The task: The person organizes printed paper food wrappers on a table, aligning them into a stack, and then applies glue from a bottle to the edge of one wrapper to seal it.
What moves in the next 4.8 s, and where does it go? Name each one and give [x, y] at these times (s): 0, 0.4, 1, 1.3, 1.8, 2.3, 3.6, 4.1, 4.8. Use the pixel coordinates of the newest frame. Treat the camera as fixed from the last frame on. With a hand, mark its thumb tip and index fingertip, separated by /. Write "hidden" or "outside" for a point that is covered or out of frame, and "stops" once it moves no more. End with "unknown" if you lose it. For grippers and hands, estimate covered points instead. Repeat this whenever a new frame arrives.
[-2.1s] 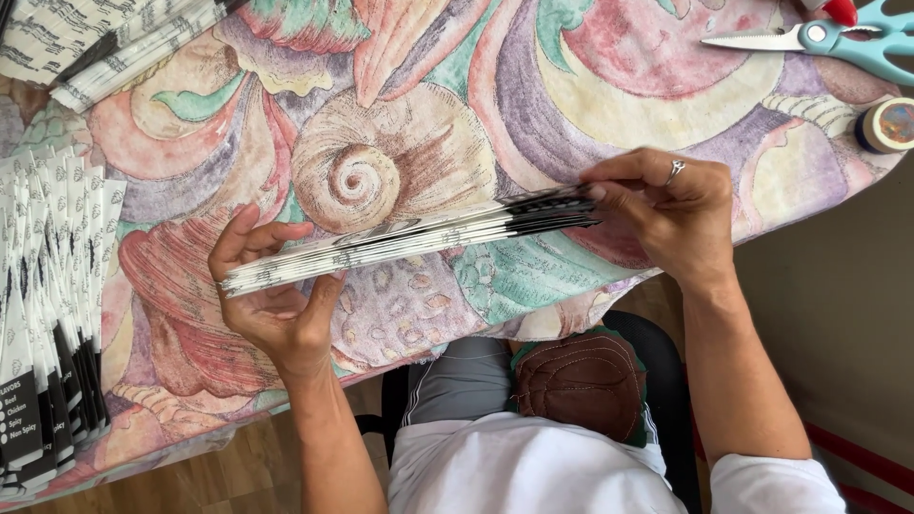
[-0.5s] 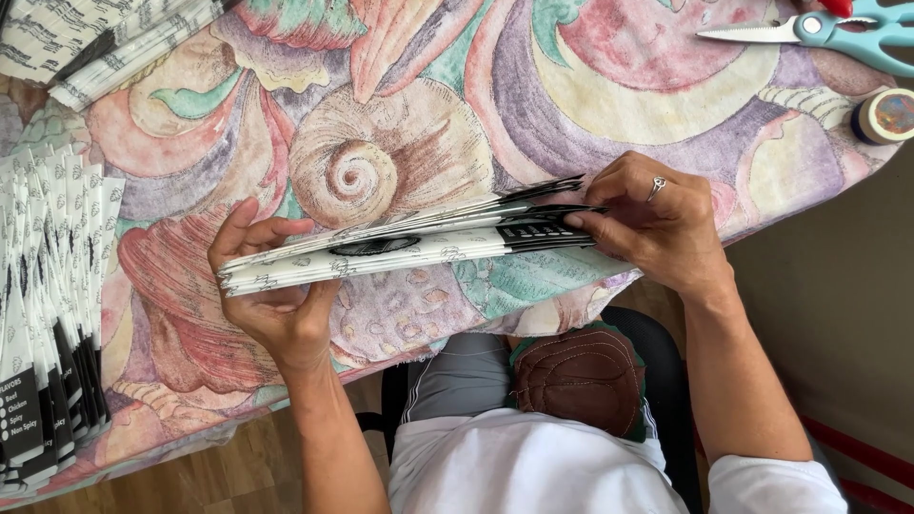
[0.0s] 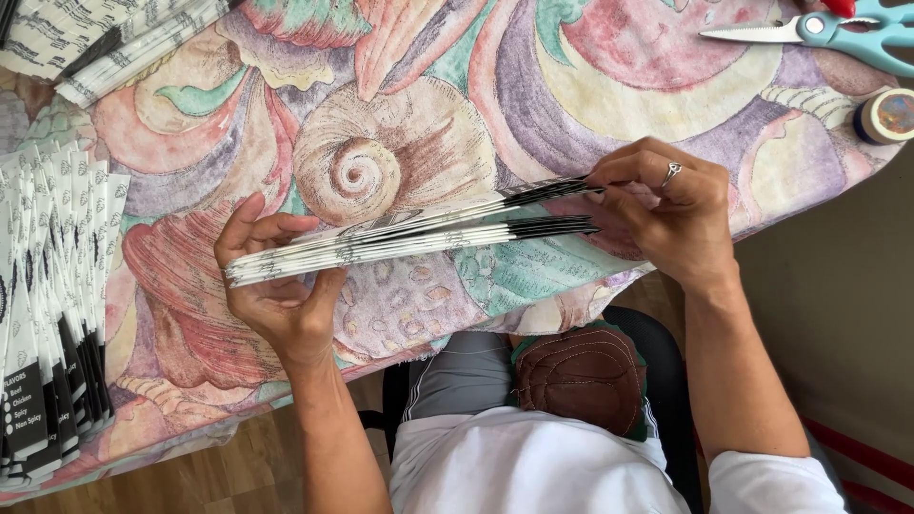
stack of folded paper wrappers: [414, 234] [414, 233] [416, 235] [419, 236] [415, 235] [413, 240] [416, 274] outside outside
left hand: [345, 251]/[256, 203] [343, 250]/[256, 202] [344, 251]/[257, 202] [345, 252]/[259, 201] [351, 251]/[259, 200] [351, 253]/[259, 199] [347, 261]/[283, 219] outside outside
right hand: [593, 186]/[597, 184] [608, 202]/[596, 209] [606, 215]/[600, 218] [612, 206]/[611, 211] [576, 237]/[608, 222] [612, 207]/[609, 213] [581, 229]/[588, 225] [707, 477]/[766, 421] outside

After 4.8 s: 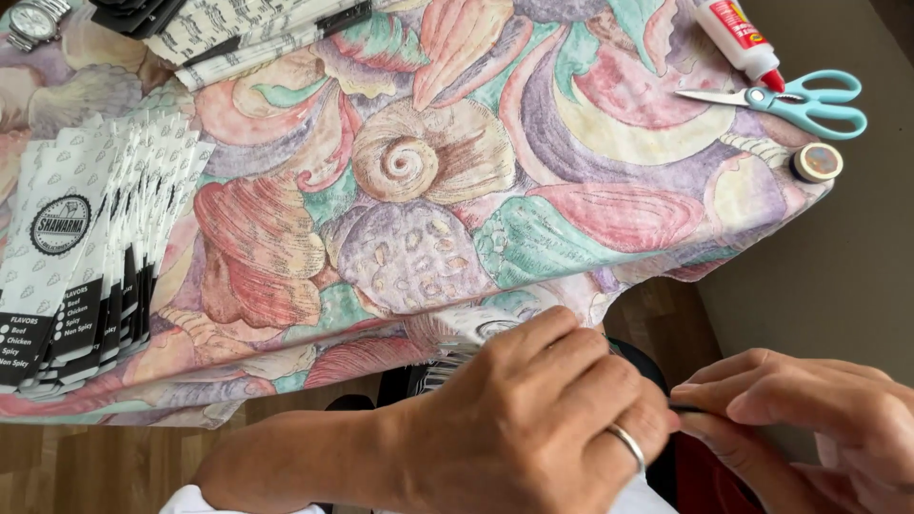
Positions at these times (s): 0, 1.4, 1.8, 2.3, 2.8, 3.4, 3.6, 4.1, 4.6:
stack of folded paper wrappers: [500, 343] [591, 216] [585, 187] hidden hidden [595, 6] stops
large fanned pile of wrappers: [93, 250] [93, 250] [93, 250] [101, 238] [129, 240] [141, 240] stops
printed shawarma wrapper: hidden hidden hidden hidden [260, 211] [459, 142] [504, 135] [523, 132] [540, 141]
printed shawarma wrapper: hidden hidden hidden hidden hidden hidden [371, 143] [386, 162] [386, 162]
left hand: [670, 408]/[632, 422] [568, 320]/[552, 223] [517, 256]/[529, 207] [56, 249]/[19, 231] [269, 201]/[211, 193] [401, 226]/[348, 163] [379, 213]/[317, 172] [550, 252]/[543, 225] [557, 253]/[553, 244]
right hand: [677, 421]/[733, 420] [636, 242]/[620, 207] [643, 197]/[632, 176] unknown

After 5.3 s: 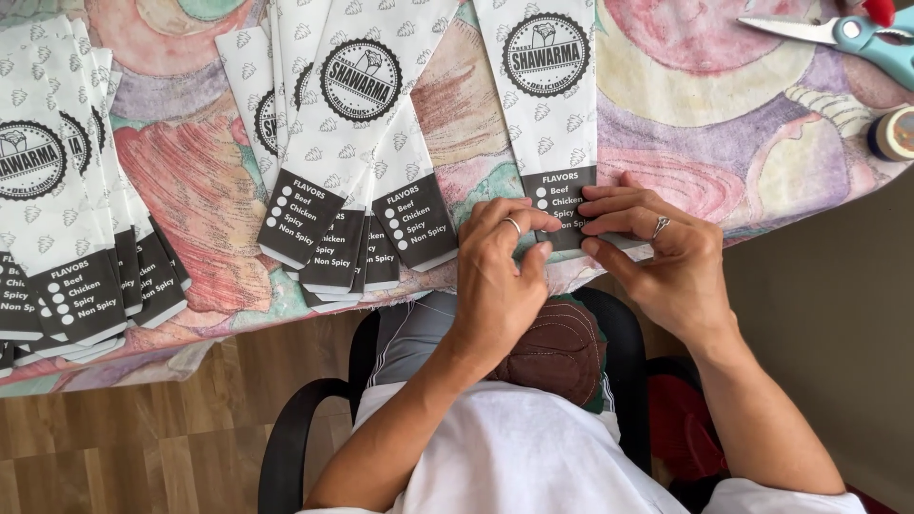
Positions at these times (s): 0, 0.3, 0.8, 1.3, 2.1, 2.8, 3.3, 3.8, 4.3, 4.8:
printed shawarma wrapper: [551, 97] [548, 98] [694, 64] [693, 56] [693, 56] [693, 56] [693, 56] [693, 56] [703, 51] [710, 56]
printed shawarma wrapper: [347, 114] [347, 114] [379, 120] [548, 99] [551, 100] [563, 103] [565, 94] [569, 80] [618, 75] [619, 73]
left hand: [543, 246]/[552, 229] [541, 246]/[554, 229] [455, 197]/[424, 144] [563, 182]/[597, 130] [570, 244]/[565, 246] [562, 247]/[576, 215] [563, 229]/[576, 204] [568, 213]/[594, 179] [634, 210]/[654, 171] [630, 209]/[656, 172]
right hand: [580, 239]/[586, 236] [598, 234]/[567, 214] [736, 199]/[712, 163] [684, 192]/[682, 172] [587, 244]/[598, 238] outside unknown

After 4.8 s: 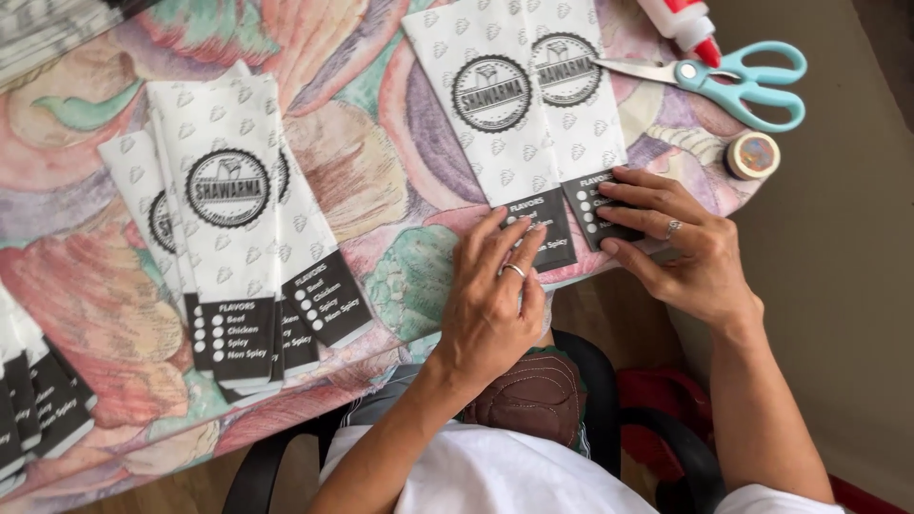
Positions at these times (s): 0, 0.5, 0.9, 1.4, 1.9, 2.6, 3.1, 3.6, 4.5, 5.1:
printed shawarma wrapper: [503, 131] [507, 132] [507, 132] [507, 132] [507, 132] [507, 132] [507, 132] [507, 132] [505, 149] [496, 151]
printed shawarma wrapper: [306, 226] [306, 226] [329, 197] [388, 176] [376, 200] [370, 186] [372, 180] [382, 181] [422, 168] [388, 191]
printed shawarma wrapper: [231, 228] [229, 231] [216, 234] [191, 241] [191, 241] [191, 241] [191, 241] [191, 241] [191, 241] [270, 220]
left hand: [527, 261]/[541, 226] [261, 335]/[265, 296] [282, 347]/[226, 309] [425, 340]/[413, 313] [417, 338]/[412, 333] [405, 317]/[400, 322] [421, 306]/[396, 309] [419, 316]/[424, 288] [461, 296]/[467, 265] [342, 315]/[342, 265]
right hand: [602, 241]/[602, 215] [474, 307]/[462, 285] [378, 365]/[353, 321] [420, 353]/[416, 323] [418, 346]/[424, 342] [417, 313]/[420, 317] [428, 307]/[423, 299] [530, 258]/[518, 249] [527, 269]/[521, 259] [429, 298]/[417, 290]

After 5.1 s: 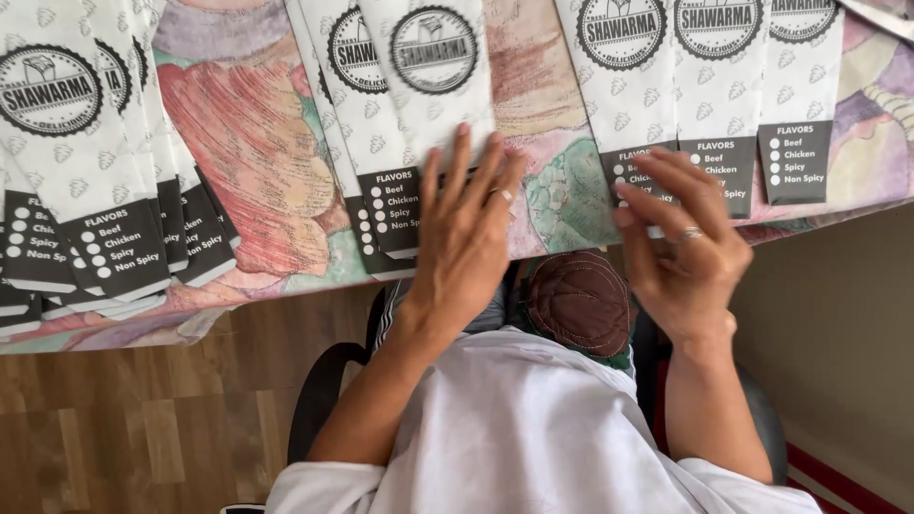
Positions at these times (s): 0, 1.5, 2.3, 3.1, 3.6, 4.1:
printed shawarma wrapper: [630, 74] [630, 74] [630, 74] [651, 70] [637, 75] [637, 75]
printed shawarma wrapper: [438, 93] [523, 92] [524, 93] [565, 81] [558, 85] [558, 85]
printed shawarma wrapper: [371, 97] [371, 97] [371, 97] [371, 97] [316, 100] [215, 111]
left hand: [485, 211]/[519, 154] [536, 254]/[530, 245] [512, 235]/[544, 217] [557, 225]/[588, 194] [384, 213]/[394, 162] [388, 222]/[397, 196]
right hand: [624, 203]/[621, 189] [558, 258]/[559, 243] [611, 228]/[581, 221] [629, 220]/[638, 200] [514, 252]/[511, 219] [486, 265]/[477, 228]

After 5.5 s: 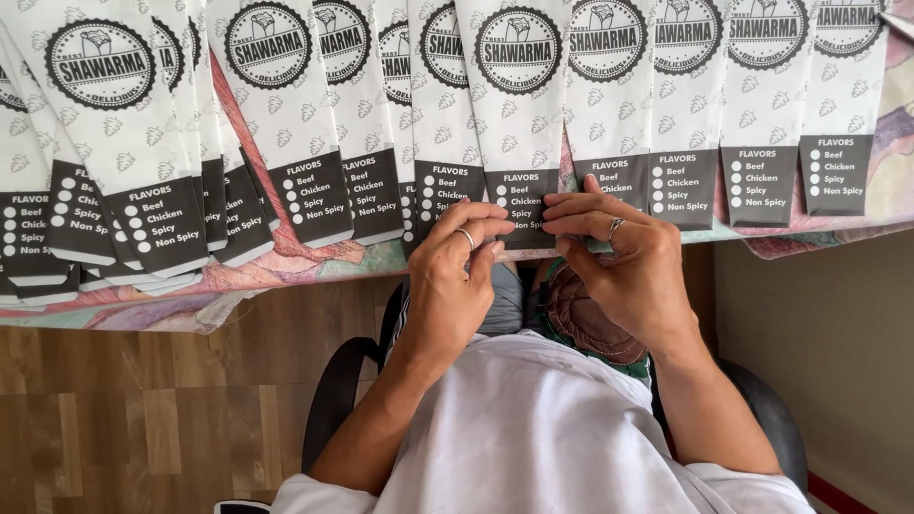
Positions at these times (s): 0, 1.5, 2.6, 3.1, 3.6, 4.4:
printed shawarma wrapper: [400, 107] [394, 105] [355, 101] [355, 101] [355, 101] [372, 108]
left hand: [490, 236]/[510, 226] [458, 257]/[426, 202] [473, 256]/[475, 229] [463, 256]/[454, 248] [435, 241]/[439, 233] [465, 254]/[434, 209]
right hand: [560, 237]/[545, 230] [488, 263]/[488, 236] [494, 267]/[495, 243] [484, 258]/[486, 245] [499, 240]/[488, 239] [492, 249]/[469, 232]

